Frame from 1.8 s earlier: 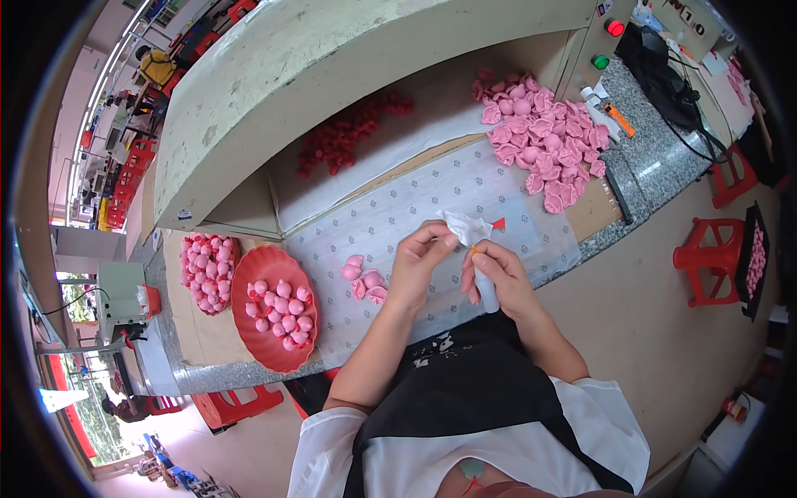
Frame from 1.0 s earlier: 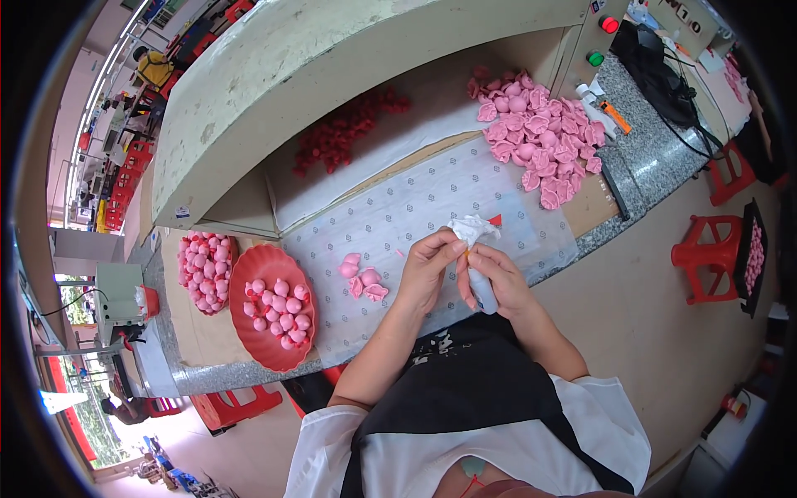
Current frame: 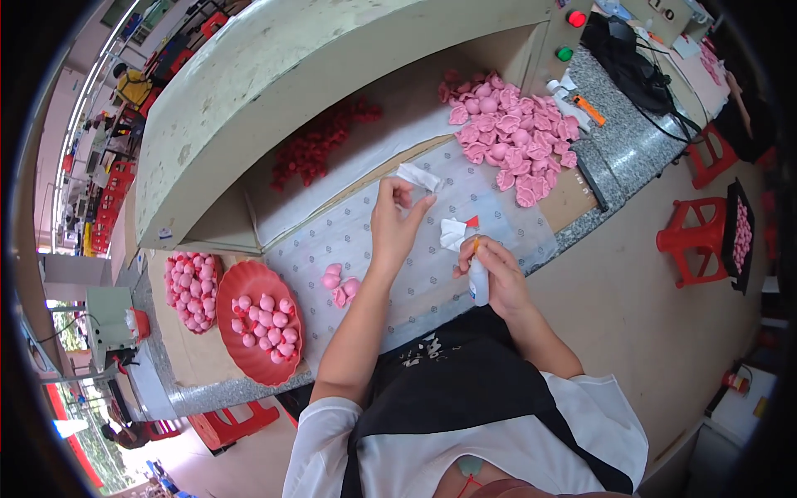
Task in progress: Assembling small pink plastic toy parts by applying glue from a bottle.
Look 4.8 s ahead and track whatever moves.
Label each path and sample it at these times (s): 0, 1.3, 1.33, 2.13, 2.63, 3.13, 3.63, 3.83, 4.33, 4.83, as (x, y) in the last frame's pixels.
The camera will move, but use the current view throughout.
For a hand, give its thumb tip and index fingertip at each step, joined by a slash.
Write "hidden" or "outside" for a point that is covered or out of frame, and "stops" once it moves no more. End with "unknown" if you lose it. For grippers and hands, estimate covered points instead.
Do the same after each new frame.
translucent glue bottle with orange nozzle: (478, 280) (449, 297) (447, 298) (449, 317) (428, 320) (428, 313) (399, 300) (391, 294) (391, 305) (397, 298)
long folded white tissue: (418, 177) (420, 179) (420, 179) (420, 179) (420, 179) (420, 179) (414, 172) (399, 226) (414, 187) (402, 187)
black utility knife: (590, 184) (532, 240) (520, 251) (524, 261) (485, 279) (477, 260) (423, 175) (427, 201) (441, 187) (617, 151)
left hand: (430, 207)/(417, 187) (456, 256)/(469, 265) (454, 257)/(467, 267) (454, 278)/(465, 291) (435, 276)/(440, 289) (422, 271)/(436, 286) (397, 263)/(406, 269) (389, 264)/(396, 264) (390, 273)/(398, 277) (394, 280)/(393, 277)
right hand: (480, 248)/(465, 258) (526, 252)/(499, 228) (527, 252)/(502, 227) (525, 271)/(500, 249) (494, 278)/(459, 264) (478, 276)/(445, 266) (438, 178)/(429, 168) (410, 221)/(405, 212) (419, 200)/(422, 183) (622, 170)/(622, 144)

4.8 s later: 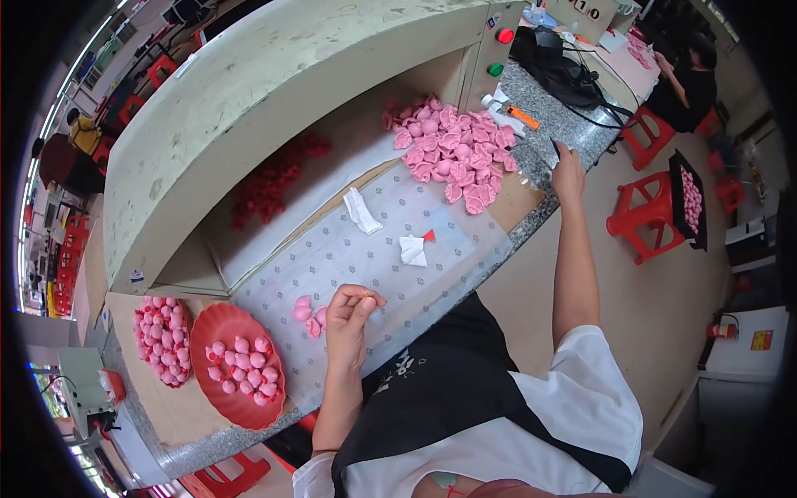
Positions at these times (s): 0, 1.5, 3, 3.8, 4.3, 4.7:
translucent glue bottle with orange nozzle: (375, 315) (351, 282) (289, 190) (330, 176) (384, 247) (522, 108)
small red plastic toy part: hidden hidden hidden (315, 176) (369, 249) (363, 265)
left hand: (369, 298)/(367, 296) (344, 334)/(320, 311) (335, 294)/(315, 271) (317, 312)/(305, 295) (324, 286)/(315, 278) (320, 291)/(308, 279)
right hand: (564, 167)/(561, 144) (346, 287)/(339, 281) (284, 193)/(262, 188) (326, 183)/(315, 170) (374, 257)/(365, 243) (504, 99)/(509, 96)

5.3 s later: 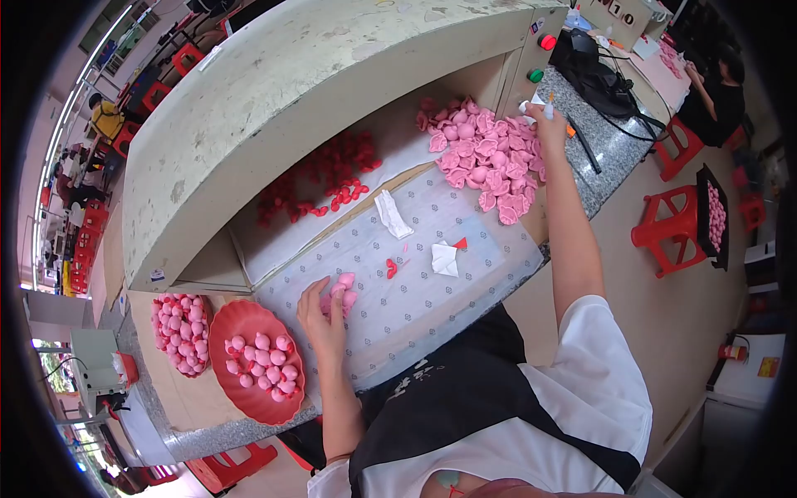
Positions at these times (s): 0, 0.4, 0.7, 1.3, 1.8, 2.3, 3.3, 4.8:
translucent glue bottle with orange nozzle: (549, 111) (513, 174) (397, 272) (398, 269) (384, 295) (397, 299) (394, 325) (418, 359)
small red plastic toy part: (391, 268) (391, 268) (387, 269) (371, 288) (359, 307) (369, 304) (375, 328) (369, 355)
hollow pink toy half-shell: hidden hidden hidden (333, 305) (340, 308) (362, 308) (369, 329) (367, 338)
left hand: (339, 293)/(328, 283) (324, 289)/(320, 278) (343, 296)/(333, 281) (328, 311)/(330, 295) (342, 311)/(332, 299) (355, 320)/(349, 309) (363, 323)/(363, 333) (342, 349)/(370, 313)
right hand: (528, 105)/(529, 108) (488, 177)/(489, 168) (407, 272)/(388, 266) (375, 287)/(368, 278) (362, 312)/(358, 296) (372, 314)/(365, 298) (370, 338)/(370, 327) (404, 388)/(427, 332)

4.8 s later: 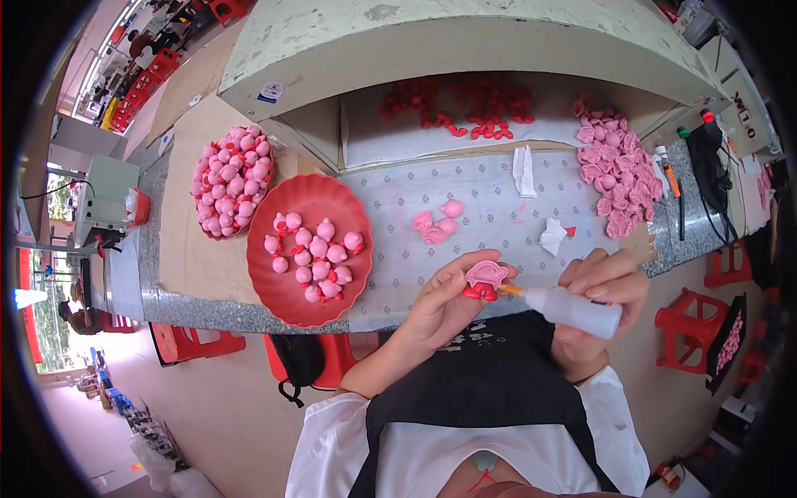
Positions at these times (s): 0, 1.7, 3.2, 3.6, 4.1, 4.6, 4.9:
translucent glue bottle with orange nozzle: (575, 311) hidden (547, 332) (548, 330) (560, 327) stops
small red plastic toy part: (481, 293) (486, 295) (491, 299) (492, 300) stops
hollow pink toy half-shell: (486, 274) (493, 278) (497, 282) stops
left hand: (459, 275)/(494, 251) (466, 279)/(504, 257) (474, 283)/(506, 260) (474, 285)/(506, 259) (478, 286)/(508, 259) (478, 290)/(508, 262) (481, 292)/(508, 261)

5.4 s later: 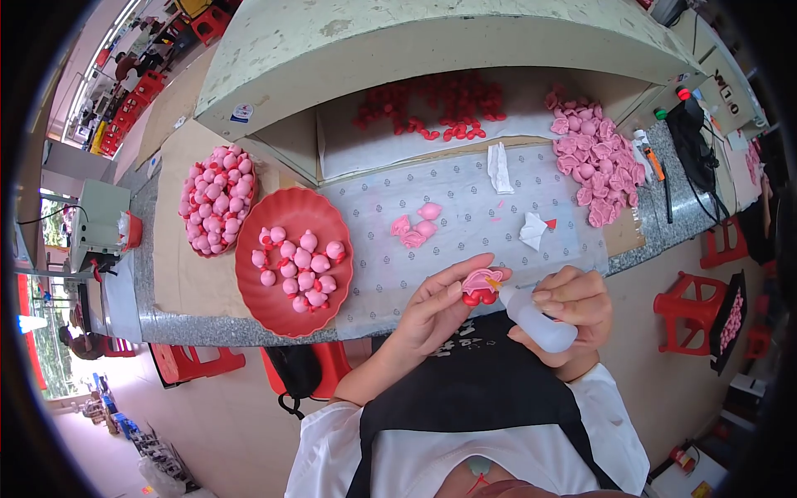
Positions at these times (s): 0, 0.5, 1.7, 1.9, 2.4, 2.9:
left hand: (460, 288)/(489, 256) (455, 285)/(482, 251) (450, 283)/(478, 250) stops
right hand: (503, 336)/(547, 310) (510, 332)/(555, 307) (518, 330)/(562, 304) (516, 329)/(561, 303) (507, 330)/(554, 307) unknown

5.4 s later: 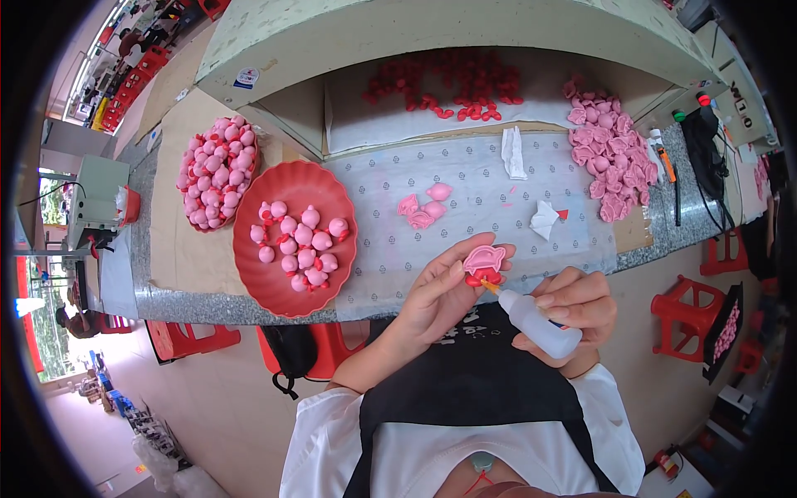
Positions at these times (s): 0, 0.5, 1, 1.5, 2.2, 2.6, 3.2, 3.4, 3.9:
translucent glue bottle with orange nozzle: (542, 325) (536, 317) (598, 238) (563, 98) (563, 169) (570, 223) (525, 252) stops
small red plastic toy part: (483, 278) (483, 279) (436, 254) (426, 243) (426, 248) (466, 247) (472, 260) (473, 263) (480, 269)
hollow pink toy half-shell: (484, 259) (485, 260) (433, 236) (421, 226) (422, 232) (467, 230) (472, 241) (473, 243) (478, 249)
rounded pink toy half-shell: hidden hidden hidden hidden (542, 175) (534, 215) (482, 245) (483, 247) (488, 252)
left hand: (461, 266)/(489, 233) (463, 268)/(491, 234) (410, 246)/(433, 212) (401, 239)/(418, 202) (399, 241)/(421, 206) (441, 234)/(466, 208) (461, 244)/(480, 215) (463, 249)/(483, 217) (473, 261)/(482, 218)
right hand: (502, 344)/(554, 316) (499, 337)/(554, 310) (583, 248)/(611, 228) (574, 100)/(567, 90) (548, 178)/(548, 161) (532, 230)/(535, 200) (489, 267)/(485, 229) (488, 269)/(487, 224) (495, 274)/(484, 238)

